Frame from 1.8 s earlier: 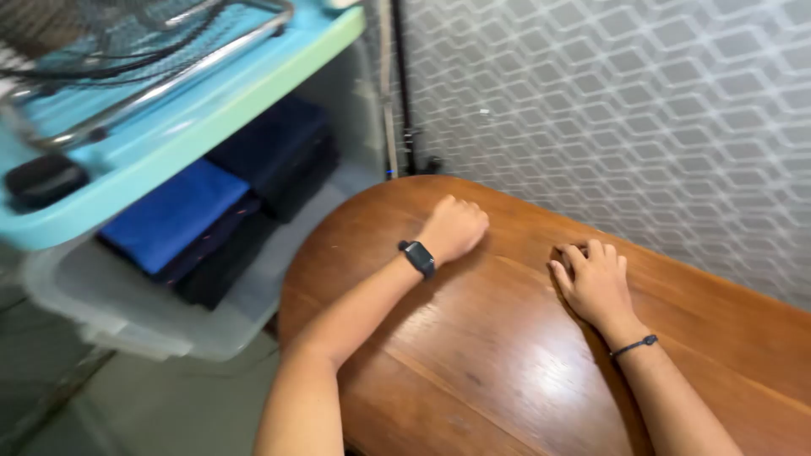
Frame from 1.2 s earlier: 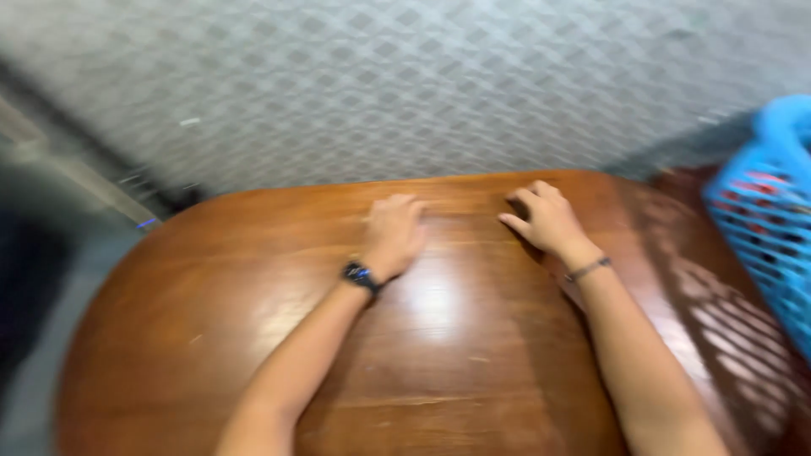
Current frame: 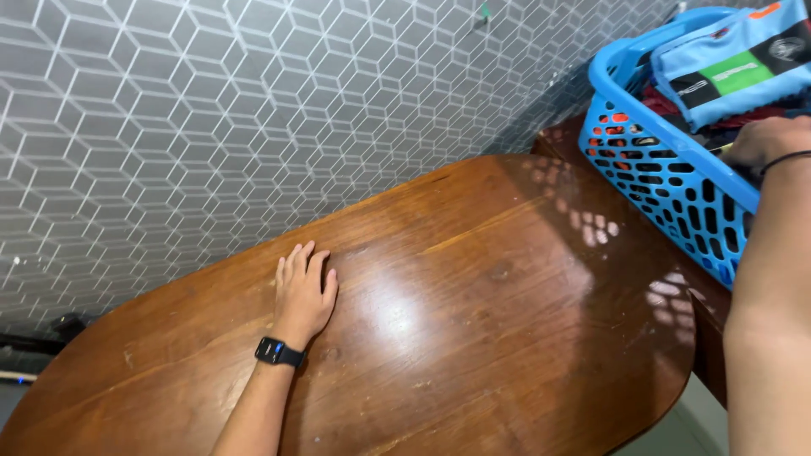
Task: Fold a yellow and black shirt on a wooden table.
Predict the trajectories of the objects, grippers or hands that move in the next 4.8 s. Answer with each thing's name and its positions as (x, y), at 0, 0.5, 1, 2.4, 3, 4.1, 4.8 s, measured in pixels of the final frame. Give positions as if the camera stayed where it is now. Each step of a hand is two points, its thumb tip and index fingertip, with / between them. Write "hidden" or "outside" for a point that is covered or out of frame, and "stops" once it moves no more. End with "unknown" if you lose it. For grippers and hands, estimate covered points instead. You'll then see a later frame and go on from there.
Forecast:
yellow and black shirt: hidden hidden hidden (295, 310) (280, 332) (276, 365) (300, 303)
left hand: (331, 275)/(323, 253) (329, 270)/(320, 249) (331, 268)/(322, 248) (285, 276)/(265, 282) (204, 265)/(184, 294) (264, 279)/(245, 277) (298, 312)/(225, 240)

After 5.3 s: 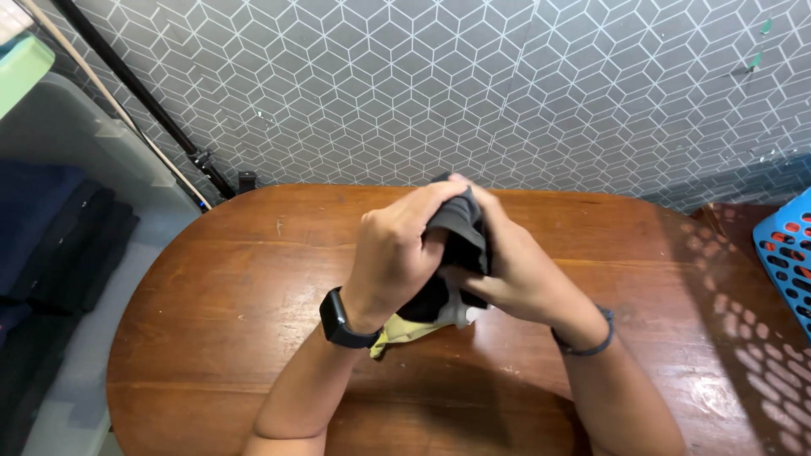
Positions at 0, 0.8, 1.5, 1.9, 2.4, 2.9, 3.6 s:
yellow and black shirt: (446, 272) (476, 237) (473, 274) (465, 258) (490, 260) (478, 271) (481, 260)
left hand: (434, 212)/(455, 178) (358, 181)/(369, 172) (457, 246)/(457, 216) (426, 190)/(431, 181) (496, 268)/(499, 229) (481, 233)/(475, 184) (454, 200)/(437, 179)
right hand: (455, 269)/(467, 171) (661, 149)/(653, 147) (539, 209)/(521, 183) (525, 219)/(531, 168) (474, 223)/(479, 189) (473, 234)/(467, 211) (534, 192)/(529, 178)

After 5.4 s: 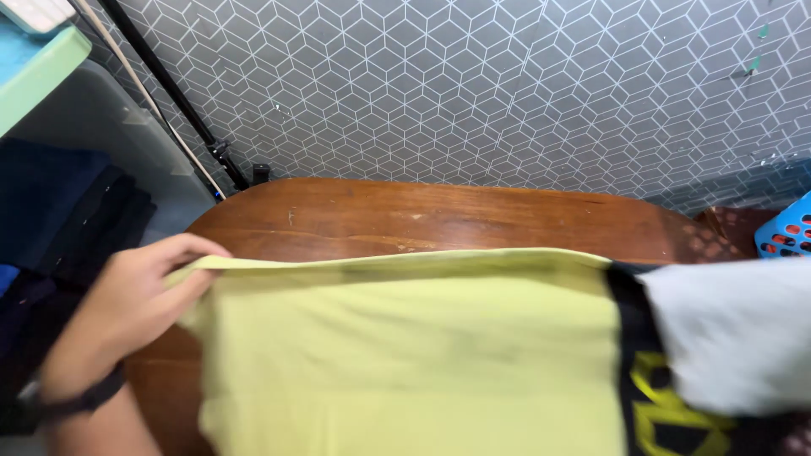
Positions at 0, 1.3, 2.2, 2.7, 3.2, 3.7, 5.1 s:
yellow and black shirt: (482, 355) (446, 320) (447, 314) (445, 313) (445, 316) (446, 311) (444, 329)
left hand: (215, 269)/(219, 258) (302, 184)/(304, 183) (293, 180)/(294, 178) (333, 181)/(339, 176) (321, 185)/(325, 179) (349, 186)/(353, 180) (267, 231)/(271, 232)

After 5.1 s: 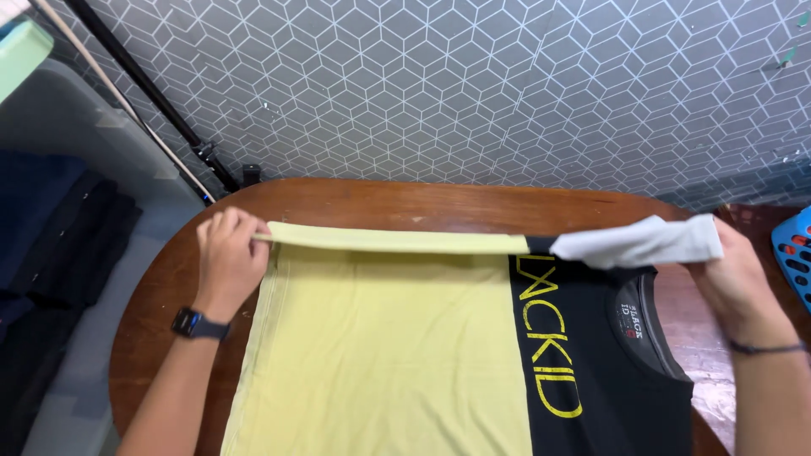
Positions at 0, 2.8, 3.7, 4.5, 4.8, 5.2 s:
yellow and black shirt: (444, 336) (483, 388) (465, 319) (454, 309) stops
left hand: (257, 232)/(261, 234) (174, 296)/(168, 282) (305, 196)/(300, 199) (469, 225)/(458, 195) (413, 218)/(396, 188) (344, 209)/(327, 182)
right hand: (690, 227)/(675, 225) (779, 300)/(777, 284) (634, 224)/(640, 217) (468, 236)/(471, 202) (460, 240)/(470, 203) (459, 241)/(469, 204)

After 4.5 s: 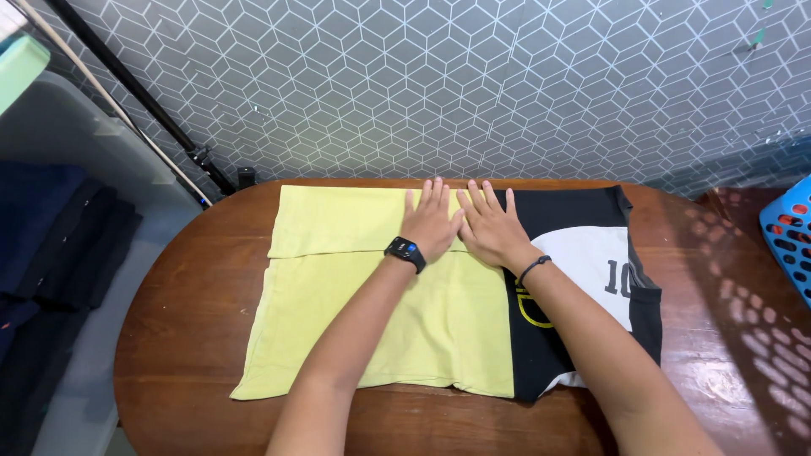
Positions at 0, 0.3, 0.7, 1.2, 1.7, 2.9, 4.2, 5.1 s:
left hand: (461, 212)/(449, 183) (407, 208)/(389, 179) (339, 202)/(321, 177) (333, 205)/(315, 179) (499, 264)/(505, 257) (570, 281)/(570, 272) (560, 230)/(561, 198) (532, 229)/(546, 206)
right hand: (460, 222)/(462, 190) (452, 226)/(461, 191) (452, 228)/(461, 192) (565, 217)/(568, 195) (590, 221)/(593, 221) (572, 302)/(583, 270) (619, 209)/(602, 215) (613, 228)/(610, 198)

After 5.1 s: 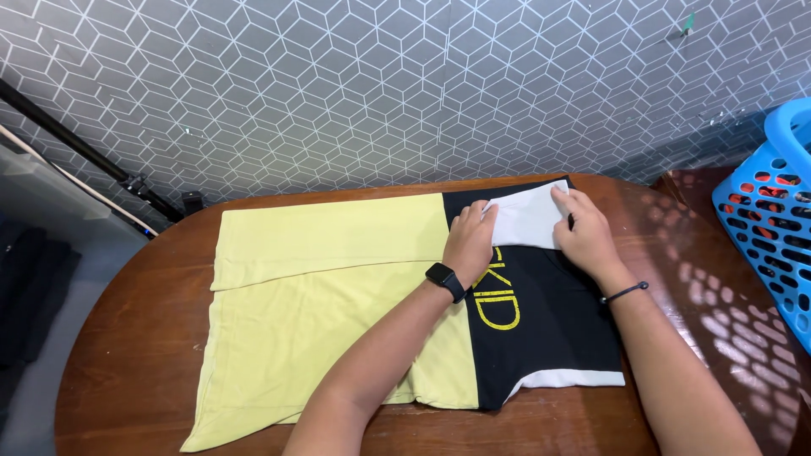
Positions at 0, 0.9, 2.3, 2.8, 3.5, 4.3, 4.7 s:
left hand: (484, 229)/(495, 205) (490, 237)/(480, 200) (283, 242)/(274, 215) (344, 410)/(334, 376) (252, 395)/(259, 379) (245, 406)/(246, 385) (231, 381)/(233, 371)
right hand: (560, 219)/(554, 191) (512, 240)/(521, 200) (507, 251)/(512, 232) (582, 360)/(614, 330) (616, 312)/(619, 310) (572, 360)/(572, 330) (591, 352)/(590, 335)

